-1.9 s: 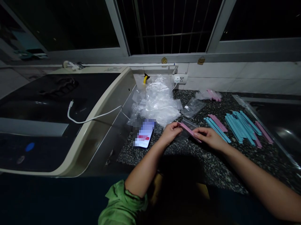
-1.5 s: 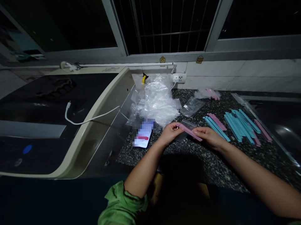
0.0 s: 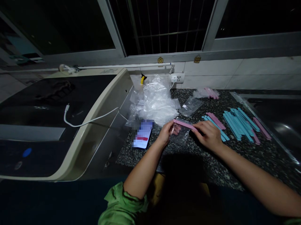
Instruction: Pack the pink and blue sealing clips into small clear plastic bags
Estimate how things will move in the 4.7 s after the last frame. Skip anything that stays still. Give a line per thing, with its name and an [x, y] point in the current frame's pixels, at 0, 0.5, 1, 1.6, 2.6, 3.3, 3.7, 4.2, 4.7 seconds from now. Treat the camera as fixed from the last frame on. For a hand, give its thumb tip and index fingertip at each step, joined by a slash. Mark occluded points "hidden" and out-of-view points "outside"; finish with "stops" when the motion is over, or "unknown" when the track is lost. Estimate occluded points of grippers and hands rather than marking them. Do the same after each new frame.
left hand: [175, 120]/[179, 125] [175, 121]/[176, 126] [167, 120]/[168, 124] [176, 125]/[178, 125] [175, 119]/[178, 127] [179, 123]/[179, 129] [174, 122]/[180, 128] [175, 120]/[178, 126] [175, 120]/[176, 125]

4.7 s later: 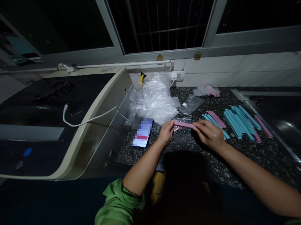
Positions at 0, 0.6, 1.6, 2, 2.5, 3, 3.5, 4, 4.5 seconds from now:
pink sealing clip: [184, 124] [184, 123] [186, 122] [187, 122] [189, 123] [193, 123] [196, 122] stops
left hand: [175, 119]/[176, 124] [173, 118]/[175, 122] [173, 118]/[173, 123] [172, 118]/[173, 122] [171, 118]/[172, 122] [170, 117]/[171, 122] stops
right hand: [195, 128]/[191, 124] [194, 128]/[191, 124] [195, 126]/[193, 124] [196, 126]/[193, 123] [197, 125]/[195, 122] [197, 125]/[195, 122] [197, 124]/[196, 121] stops

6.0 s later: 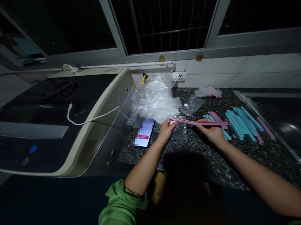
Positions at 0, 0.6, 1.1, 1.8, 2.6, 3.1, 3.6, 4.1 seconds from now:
pink sealing clip: [198, 123] [201, 123] [200, 124] [195, 126] [193, 125] [184, 124] [167, 123] [169, 124]
small clear plastic bag: [180, 128] [185, 128] [184, 128] [182, 129] [181, 129] [181, 128] [168, 128] [170, 129]
left hand: [179, 121]/[177, 123] [185, 126]/[182, 126] [186, 128]/[183, 127] [183, 124]/[181, 125] stops
right hand: [195, 124]/[196, 123] [197, 122]/[198, 121] [196, 123]/[197, 123] [193, 126]/[194, 125] [195, 127]/[196, 125] [193, 127]/[194, 125] [177, 125]/[176, 123] [179, 125]/[178, 124]

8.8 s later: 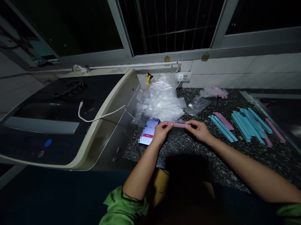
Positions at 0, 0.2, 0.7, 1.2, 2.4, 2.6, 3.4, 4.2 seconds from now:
pink sealing clip: [178, 125] [179, 125] [179, 125] [180, 120] [177, 123] [176, 123] [210, 103] [217, 85]
small clear plastic bag: [177, 131] [177, 131] [177, 131] [181, 126] [177, 129] [177, 130] [205, 109] [212, 90]
left hand: [175, 124]/[172, 125] [174, 124]/[172, 125] [175, 123]/[172, 125] [178, 127]/[177, 131] [175, 124]/[173, 124] [175, 124]/[173, 124] [204, 107]/[203, 107] [208, 89]/[210, 85]
right hand: [185, 126]/[184, 127] [185, 126]/[184, 127] [184, 126]/[184, 126] [188, 122]/[188, 122] [183, 127]/[183, 123] [185, 127]/[183, 123] [216, 108]/[217, 108] [218, 90]/[222, 91]

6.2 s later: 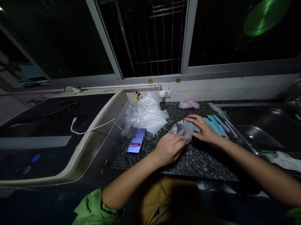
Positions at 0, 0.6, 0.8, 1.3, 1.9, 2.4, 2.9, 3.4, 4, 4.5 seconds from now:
larger clear plastic bag: [182, 131] [177, 150] [178, 152] [176, 153] [177, 151] [177, 151] [177, 152] [176, 151] [172, 133] [174, 142]
left hand: [183, 146]/[185, 143] [184, 178]/[184, 170] [170, 176]/[170, 162] [164, 162]/[163, 160] [150, 147]/[149, 142] [166, 182]/[169, 183] [163, 162]/[161, 157] [161, 159]/[161, 160] [153, 127]/[154, 127] [162, 160]/[164, 159]
right hand: [190, 130]/[184, 119] [192, 145]/[190, 147] [195, 147]/[190, 147] [190, 148]/[187, 146] [191, 147]/[187, 146] [189, 148]/[186, 146] [189, 149]/[186, 146] [190, 148]/[190, 150] [189, 121]/[189, 123] [197, 150]/[196, 152]

